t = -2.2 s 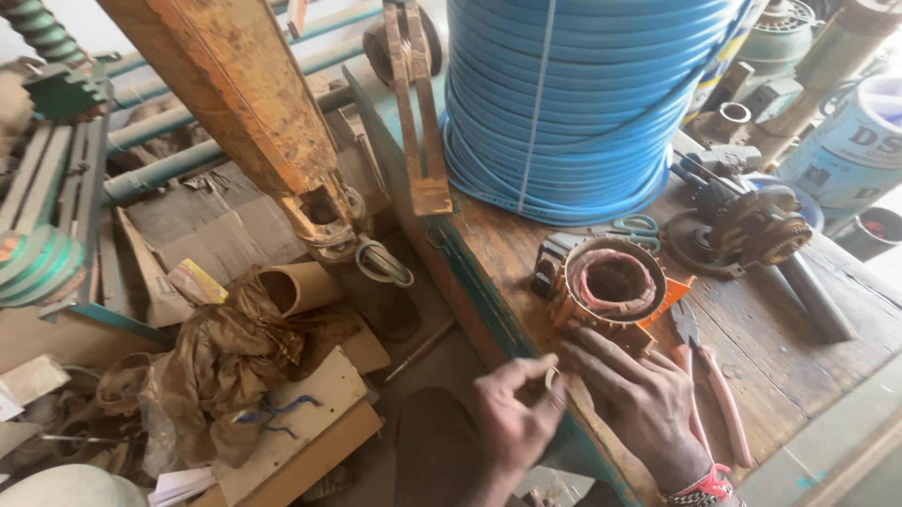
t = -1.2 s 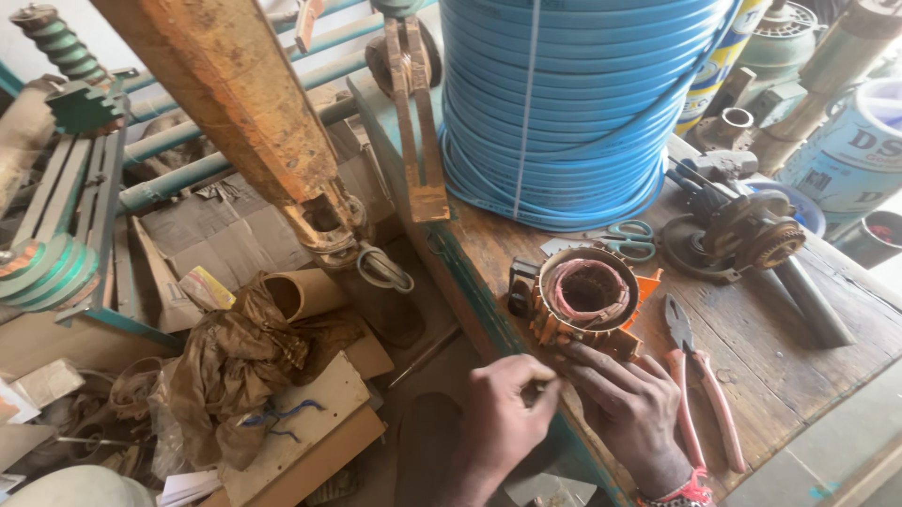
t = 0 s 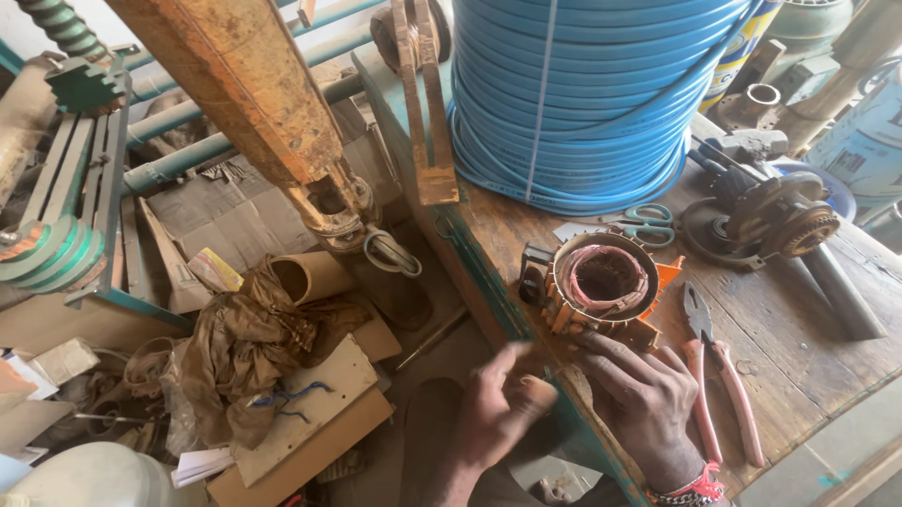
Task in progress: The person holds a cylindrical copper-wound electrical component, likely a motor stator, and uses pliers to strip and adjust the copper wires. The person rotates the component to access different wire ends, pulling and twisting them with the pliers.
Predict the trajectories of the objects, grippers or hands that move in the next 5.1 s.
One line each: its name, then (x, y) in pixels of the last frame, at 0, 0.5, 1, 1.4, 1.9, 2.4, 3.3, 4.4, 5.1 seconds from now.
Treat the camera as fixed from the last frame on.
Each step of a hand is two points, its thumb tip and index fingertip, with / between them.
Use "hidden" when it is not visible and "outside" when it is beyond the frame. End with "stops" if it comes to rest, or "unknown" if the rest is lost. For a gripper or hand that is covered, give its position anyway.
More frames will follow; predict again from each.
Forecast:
pink-handled pliers: (710, 363) (710, 363) (710, 363) (710, 363) (710, 363) (705, 359) (573, 465) (580, 435) (574, 423)
left hand: (543, 389)/(547, 362) (552, 372)/(555, 402) (557, 386)/(544, 364) (562, 382)/(554, 364) (549, 390)/(548, 374) (558, 387)/(554, 368) (537, 381)/(535, 362) (560, 393)/(556, 380) (558, 381)/(552, 377)
right hand: (590, 368)/(577, 352) (584, 369)/(573, 349) (583, 374)/(573, 350) (577, 381)/(565, 358) (577, 382)/(570, 362) (687, 399)/(722, 357) (600, 466)/(573, 468) (584, 484)/(572, 435) (548, 443)/(540, 443)

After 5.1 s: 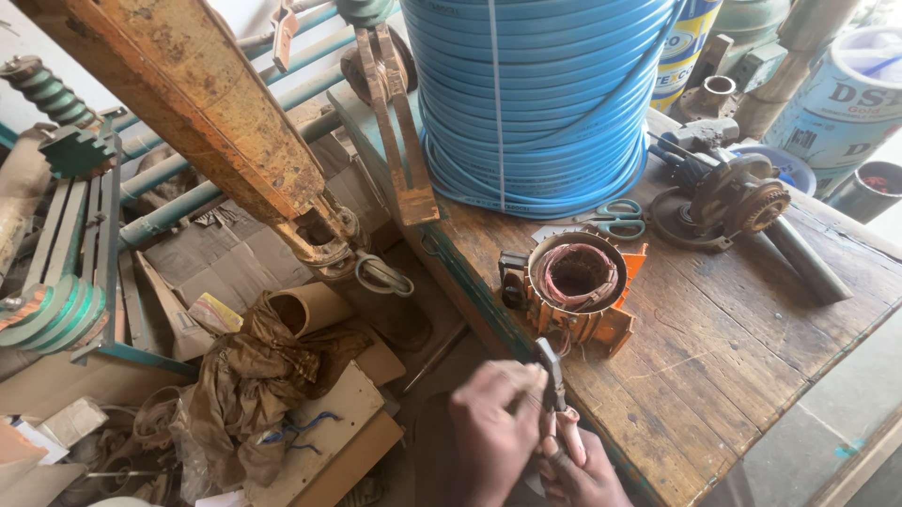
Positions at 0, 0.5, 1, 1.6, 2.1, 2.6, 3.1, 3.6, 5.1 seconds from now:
orange motor stator with copper windings: (575, 283) (575, 283) (575, 283) (575, 283) (575, 283) (576, 298) (580, 301) (579, 301) (585, 290)
pink-handled pliers: (561, 415) (562, 475) (691, 395) (682, 400) stops
left hand: (540, 376)/(534, 373) (520, 436)/(523, 407) (549, 373)/(540, 365) (604, 491)/(588, 426) (599, 441)/(584, 415) (547, 341)/(527, 283) (515, 303)/(514, 286) (515, 301)/(512, 300) (523, 330)/(531, 320)
right hand: (547, 442)/(539, 443) (622, 444)/(628, 407) (706, 423)/(726, 362) (616, 467)/(603, 447) (701, 243)/(696, 219) (633, 311)/(624, 255) (622, 370)/(633, 313) (628, 366)/(629, 315) (586, 257)/(572, 240)

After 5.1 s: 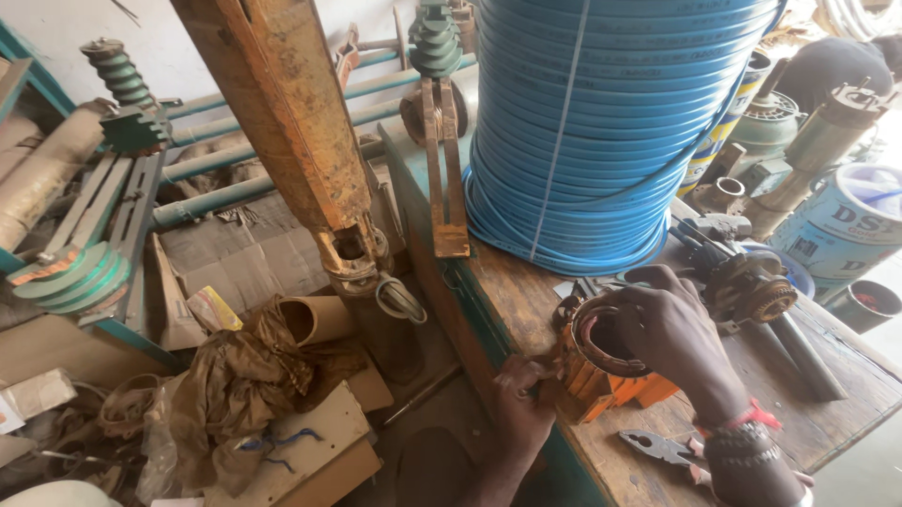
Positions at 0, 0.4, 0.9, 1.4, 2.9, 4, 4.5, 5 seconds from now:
orange motor stator with copper windings: (609, 348) (599, 351) (605, 350) (621, 352) (625, 356) (630, 350) (632, 348) (613, 342)
left hand: (547, 376)/(558, 367) (554, 376)/(556, 372) (571, 324)/(573, 315) (608, 302)/(619, 300) (600, 339)/(612, 325) (610, 362)/(586, 319) (571, 350)/(568, 332) (567, 353)/(567, 349)
right hand: (621, 316)/(608, 299) (601, 360)/(600, 348) (631, 349)/(628, 338) (626, 358)/(633, 365) (599, 346)/(598, 317) (820, 314)/(834, 308) (704, 309)/(751, 262) (605, 361)/(599, 341)

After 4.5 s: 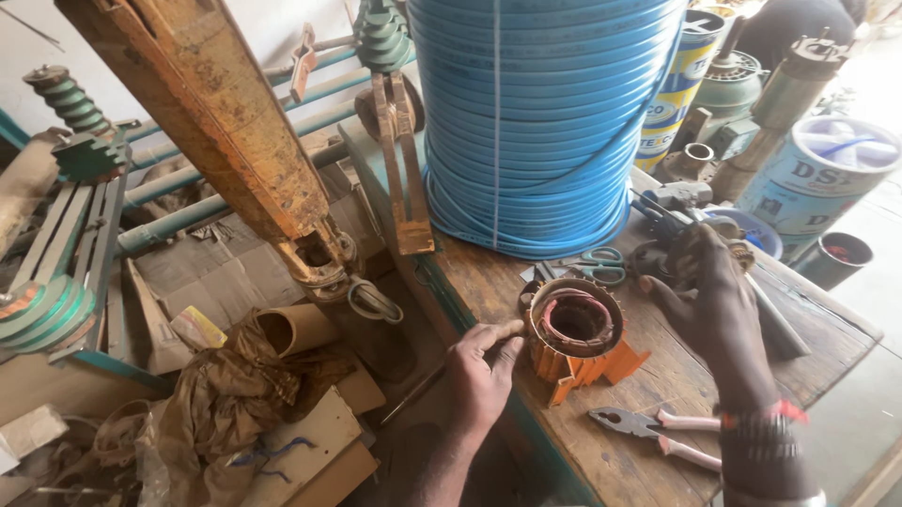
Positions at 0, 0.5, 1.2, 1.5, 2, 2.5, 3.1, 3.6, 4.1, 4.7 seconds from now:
orange motor stator with copper windings: (576, 330) (561, 329) (557, 333) (556, 332) (558, 332) (559, 332) (560, 331) (566, 336) (568, 331) (573, 331)
left hand: (521, 337)/(518, 320) (522, 340)/(521, 336) (517, 346)/(521, 350) (517, 352)/(519, 338) (522, 352)/(516, 337) (517, 350)/(516, 342) (513, 343)/(512, 335) (514, 342)/(512, 333) (535, 340)/(528, 311) (563, 336)/(561, 315)
right hand: (651, 283)/(692, 232) (550, 345)/(545, 326) (538, 335)/(525, 313) (537, 329)/(536, 313) (562, 334)/(564, 307) (560, 333)/(552, 321) (540, 334)/(540, 318) (534, 332)/(528, 321) (570, 333)/(564, 321) (589, 312)/(580, 308)

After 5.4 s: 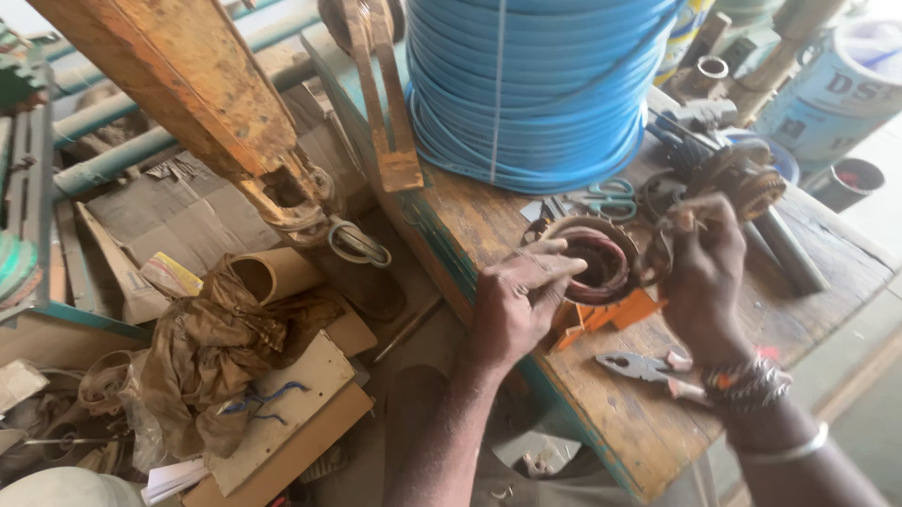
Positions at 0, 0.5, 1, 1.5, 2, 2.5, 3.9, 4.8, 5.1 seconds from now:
left hand: (571, 272)/(581, 261) (611, 283)/(594, 240) (567, 310)/(532, 217) (527, 268)/(520, 210) (567, 234)/(567, 241) (522, 235)/(540, 236) (540, 257)/(539, 234) (545, 262)/(534, 264) (545, 253)/(533, 254)
right hand: (680, 209)/(676, 213) (690, 215)/(679, 201) (674, 256)/(653, 251) (629, 314)/(631, 300) (571, 292)/(572, 264) (558, 277)/(561, 269) (666, 231)/(660, 230) (663, 209)/(664, 207) (686, 198)/(676, 199)

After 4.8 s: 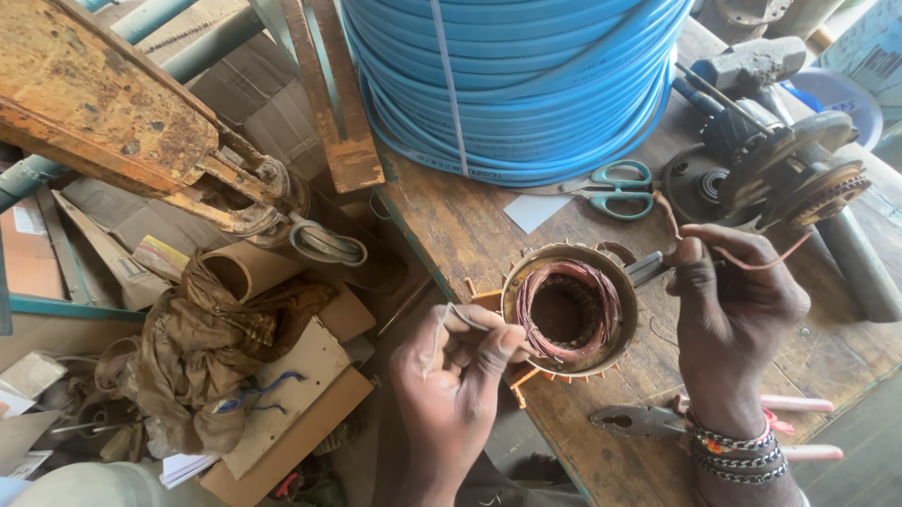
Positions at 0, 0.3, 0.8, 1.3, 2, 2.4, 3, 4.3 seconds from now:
left hand: (514, 329)/(501, 327) (514, 318)/(500, 314) (494, 326)/(484, 299) (498, 321)/(483, 285) (521, 362)/(527, 327) (554, 374)/(544, 358) (527, 347)/(515, 354) (386, 317)/(374, 320)
right hand: (690, 241)/(692, 235) (723, 234)/(709, 229) (709, 230)/(715, 228) (702, 242)/(736, 240) (647, 285)/(724, 223) (547, 413)/(546, 366) (539, 400)/(544, 372) (540, 392)/(544, 380)

